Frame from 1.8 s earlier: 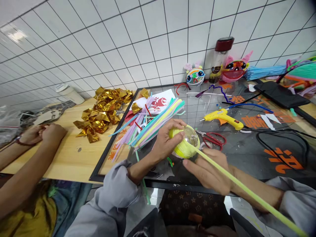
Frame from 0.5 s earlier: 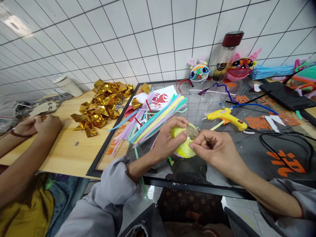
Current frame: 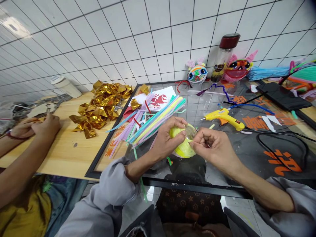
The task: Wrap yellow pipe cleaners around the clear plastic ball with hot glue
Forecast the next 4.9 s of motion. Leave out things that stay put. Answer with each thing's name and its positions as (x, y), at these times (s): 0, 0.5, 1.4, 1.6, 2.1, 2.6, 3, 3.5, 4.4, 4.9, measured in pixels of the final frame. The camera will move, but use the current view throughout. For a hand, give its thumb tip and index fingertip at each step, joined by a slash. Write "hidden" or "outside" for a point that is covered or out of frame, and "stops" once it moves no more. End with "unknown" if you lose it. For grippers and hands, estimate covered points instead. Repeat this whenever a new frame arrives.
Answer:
yellow pipe cleaner: (208, 130) (209, 128) (227, 125) (211, 133) (220, 128) (210, 128) (211, 129) (216, 129) (214, 130) (209, 130)
right hand: (189, 144)/(198, 149) (188, 144)/(197, 150) (204, 134)/(207, 141) (208, 130)/(205, 131) (196, 142)/(190, 143) (200, 143)/(192, 145) (204, 145)/(192, 145) (209, 141)/(198, 141) (205, 144)/(196, 147) (206, 144)/(196, 149)

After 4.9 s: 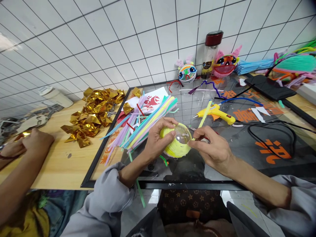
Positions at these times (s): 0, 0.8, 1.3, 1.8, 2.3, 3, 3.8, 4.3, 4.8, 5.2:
yellow pipe cleaner: (200, 126) (192, 125) (189, 130) (189, 132) (189, 132) (189, 132) (194, 148) (211, 137) (213, 139) (215, 137)
right hand: (198, 141)/(189, 147) (193, 143)/(186, 145) (189, 139)/(190, 131) (188, 142)/(188, 126) (188, 144)/(186, 128) (187, 144)/(184, 125) (195, 125)/(188, 121) (247, 75)/(237, 81) (186, 124)/(179, 124) (181, 133)/(175, 128)

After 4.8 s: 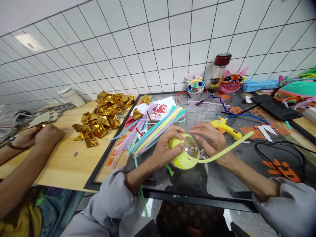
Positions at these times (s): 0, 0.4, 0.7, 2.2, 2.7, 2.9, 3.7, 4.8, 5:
yellow pipe cleaner: (221, 153) (223, 152) (226, 153) (217, 146) (217, 143) (217, 140) (215, 132) (216, 132) (220, 134)
left hand: (185, 144)/(183, 142) (185, 144)/(183, 142) (185, 144)/(183, 142) (183, 145)/(186, 139) (182, 139)/(186, 130) (182, 138)/(190, 134) (182, 137)/(189, 135) (189, 141)/(188, 136) (188, 141)/(188, 136)
right hand: (195, 135)/(188, 135) (190, 144)/(184, 139) (188, 148)/(184, 140) (189, 147)/(181, 141) (192, 144)/(186, 138) (192, 145)/(185, 137) (195, 143)/(191, 145) (192, 146)/(191, 148) (190, 147)/(190, 149)

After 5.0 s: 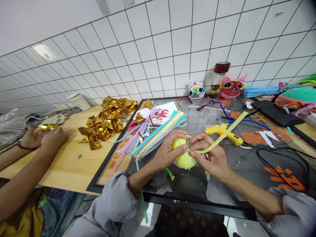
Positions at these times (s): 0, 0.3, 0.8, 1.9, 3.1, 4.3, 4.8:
clear plastic ball partly covered in yellow: (186, 151) (185, 152) (185, 152) (188, 152) (188, 154) (180, 145) (178, 143)
yellow pipe cleaner: (219, 140) (220, 143) (226, 151) (212, 138) (224, 150) (196, 124) (188, 122)
left hand: (189, 146)/(188, 140) (188, 146)/(189, 141) (187, 146)/(188, 141) (190, 173)/(189, 140) (193, 177)/(193, 145) (187, 155)/(176, 128) (183, 150)/(169, 133)
right hand: (190, 152)/(190, 154) (191, 154)/(189, 154) (192, 154)/(196, 159) (189, 160)/(194, 154) (197, 145)/(198, 133) (214, 131)/(212, 127) (219, 134)/(226, 133)

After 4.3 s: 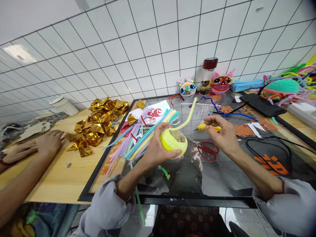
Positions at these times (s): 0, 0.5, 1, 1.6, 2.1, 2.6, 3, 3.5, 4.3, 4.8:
clear plastic ball partly covered in yellow: (174, 143) (172, 142) (172, 142) (176, 144) (177, 144) (177, 145) (177, 145) (177, 145) (179, 148) (180, 150)
yellow pipe cleaner: (188, 120) (181, 119) (183, 120) (191, 123) (190, 120) (181, 119) (175, 119) (175, 119) (204, 132) (202, 122)
yellow hot glue gun: (210, 128) (212, 125) (209, 120) (196, 125) (196, 125) (198, 124) (200, 123) (202, 123) (203, 128) (203, 128)
left hand: (181, 152)/(168, 127) (177, 148)/(162, 132) (179, 149)/(163, 131) (184, 156)/(169, 127) (184, 158)/(171, 136) (184, 158)/(178, 130) (184, 159)/(175, 126) (183, 159)/(175, 126) (187, 166)/(175, 129) (183, 156)/(180, 131)
right hand: (205, 127)/(203, 123) (211, 129)/(218, 127) (208, 126)/(214, 127) (195, 132)/(204, 131) (193, 132)/(203, 132) (195, 131)/(204, 131) (197, 131)/(204, 129) (199, 130)/(206, 128) (183, 142)/(183, 123) (185, 137)/(180, 137)

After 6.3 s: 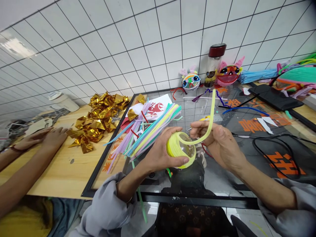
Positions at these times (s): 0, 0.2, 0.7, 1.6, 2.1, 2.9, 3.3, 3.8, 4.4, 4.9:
clear plastic ball partly covered in yellow: (181, 149) (182, 150) (183, 151) (183, 152) (183, 152) (182, 152) (180, 148) (176, 145) (176, 144) (178, 146)
yellow pipe cleaner: (210, 128) (209, 126) (217, 133) (209, 118) (210, 116) (206, 113) (209, 115) (192, 113) (189, 113) (197, 116)
left hand: (189, 161)/(183, 131) (189, 161)/(185, 132) (190, 163)/(186, 135) (190, 163)/(185, 135) (190, 164)/(184, 136) (190, 162)/(184, 136) (187, 156)/(179, 132) (181, 146)/(175, 130) (181, 146)/(175, 129) (184, 152)/(177, 130)
right hand: (215, 128)/(192, 127) (193, 150)/(186, 132) (194, 136)/(190, 136) (195, 133)/(192, 135) (197, 129)/(195, 133) (198, 126)/(196, 134) (201, 131)/(195, 115) (206, 128)/(216, 128) (209, 126)/(217, 129) (199, 128)/(213, 134)

